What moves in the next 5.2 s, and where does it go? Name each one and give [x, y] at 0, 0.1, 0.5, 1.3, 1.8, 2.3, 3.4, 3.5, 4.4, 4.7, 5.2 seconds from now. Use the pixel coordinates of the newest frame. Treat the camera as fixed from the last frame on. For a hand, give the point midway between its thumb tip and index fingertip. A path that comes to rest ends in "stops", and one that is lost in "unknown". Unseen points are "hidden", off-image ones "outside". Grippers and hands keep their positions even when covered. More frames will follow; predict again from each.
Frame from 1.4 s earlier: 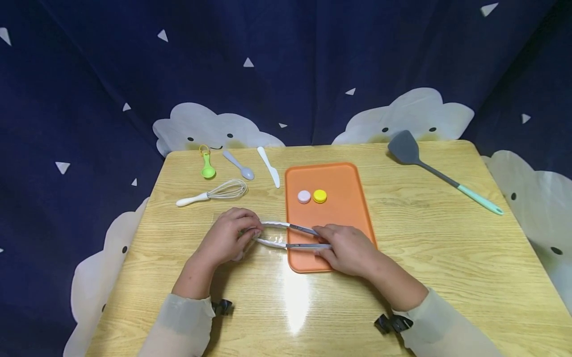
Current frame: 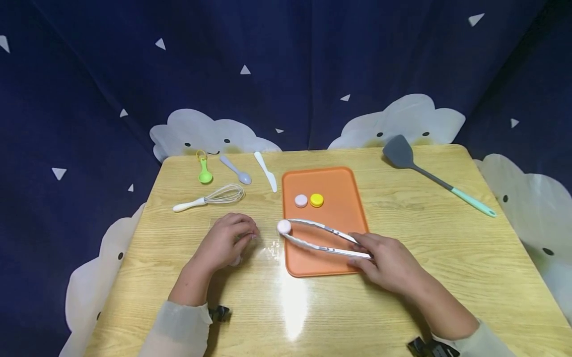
metal tongs with white tips: [326, 239] [329, 238] [343, 233] [364, 222] [369, 218] [370, 217] [352, 229] [352, 230] [318, 241] [307, 243] [292, 246]
pale pink macaron: [284, 227] [287, 226] [300, 218] [323, 204] [330, 200] stops
right hand: [351, 248] [354, 247] [367, 243] [386, 234] [391, 230] [392, 228] [373, 238] [372, 239] [340, 249] [330, 250] [315, 250]

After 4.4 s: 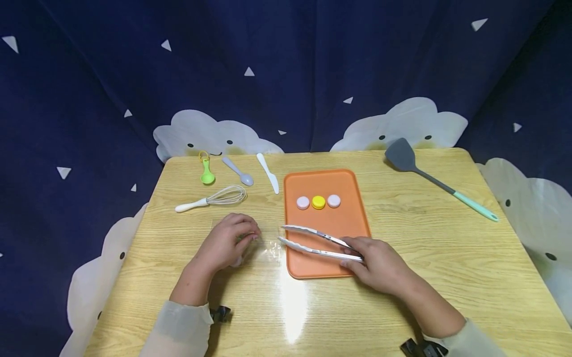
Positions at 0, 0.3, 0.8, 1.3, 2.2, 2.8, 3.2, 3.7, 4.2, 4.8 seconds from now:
metal tongs with white tips: [320, 243] [309, 245] [294, 247] [286, 247] [276, 246] [275, 246] [283, 247] [286, 247] [281, 246] [304, 247]
green macaron: hidden hidden hidden hidden hidden hidden [247, 245] [248, 245] [248, 245] [265, 241]
right hand: [342, 251] [332, 251] [317, 252] [307, 251] [299, 246] [299, 248] [306, 249] [309, 250] [303, 248] [326, 252]

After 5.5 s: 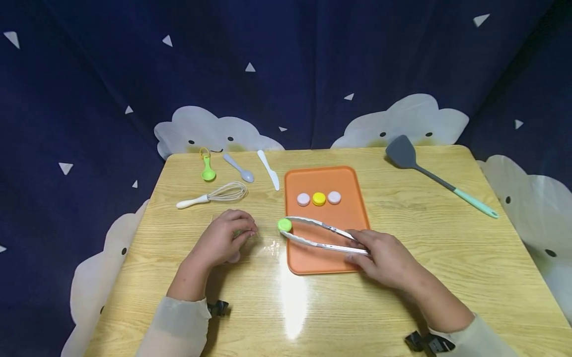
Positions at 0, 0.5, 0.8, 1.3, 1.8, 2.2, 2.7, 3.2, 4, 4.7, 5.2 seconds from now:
metal tongs with white tips: [325, 236] [337, 230] [340, 229] [339, 226] [341, 227] [334, 233] [318, 240] [298, 242] [279, 239] [271, 238] [269, 236]
green macaron: [285, 225] [296, 219] [302, 216] stops
right hand: [348, 245] [359, 240] [362, 237] [362, 234] [363, 236] [357, 242] [340, 247] [321, 247] [301, 242] [291, 240] [289, 240]

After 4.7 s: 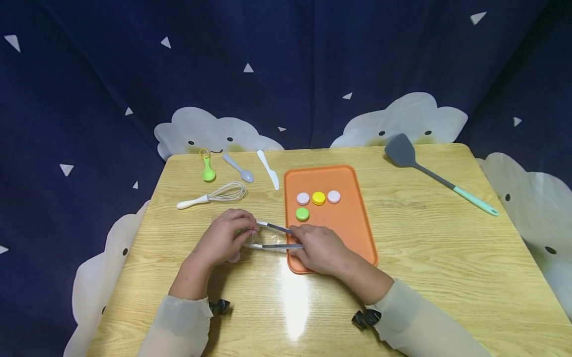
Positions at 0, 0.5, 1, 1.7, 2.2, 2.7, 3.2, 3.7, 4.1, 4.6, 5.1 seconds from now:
metal tongs with white tips: [271, 237] [269, 235] [279, 239] [301, 243] [315, 244] [331, 240] [350, 234] [359, 230] [358, 229] [358, 229] [351, 234]
green macaron: hidden hidden hidden [261, 234] [274, 232] [288, 225] [308, 214] [318, 212] stops
right hand: [290, 239] [288, 239] [299, 244] [323, 249] [339, 252] [355, 251] [372, 246] [379, 243] [379, 242] [380, 242] [371, 245]

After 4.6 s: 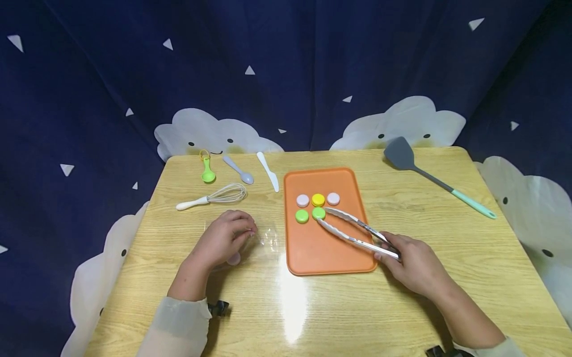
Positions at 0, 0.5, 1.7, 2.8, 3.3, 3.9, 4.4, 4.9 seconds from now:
metal tongs with white tips: [357, 231] [351, 235] [310, 242] [286, 248] [275, 250] [267, 249] [270, 248] [283, 247]
pale pink macaron: [234, 259] [234, 259] [234, 259] [234, 259] hidden hidden hidden [244, 249]
right hand: [379, 244] [370, 247] [332, 249] [307, 249] [298, 249] [292, 247] [293, 246] [307, 246]

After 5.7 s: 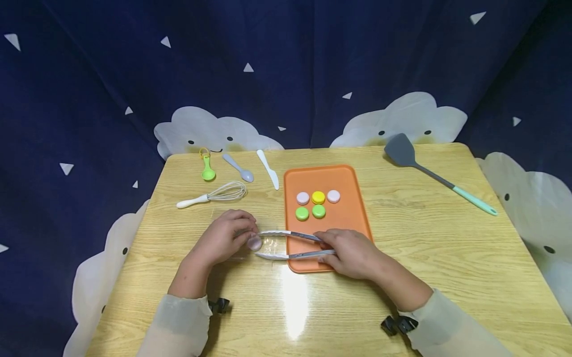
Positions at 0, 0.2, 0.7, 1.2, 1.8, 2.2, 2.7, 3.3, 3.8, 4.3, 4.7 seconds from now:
metal tongs with white tips: [294, 246] [292, 245] [293, 244] [307, 244] [325, 240] [338, 238] [355, 233] [372, 227] [372, 224] [372, 225] [376, 226]
pale pink macaron: [255, 243] [254, 243] [256, 242] [267, 239] [284, 231] [296, 227] [313, 218] [332, 210] stops
right hand: [318, 246] [314, 246] [315, 246] [328, 248] [347, 246] [360, 247] [378, 243] [394, 238] [394, 235] [394, 234] [397, 237]

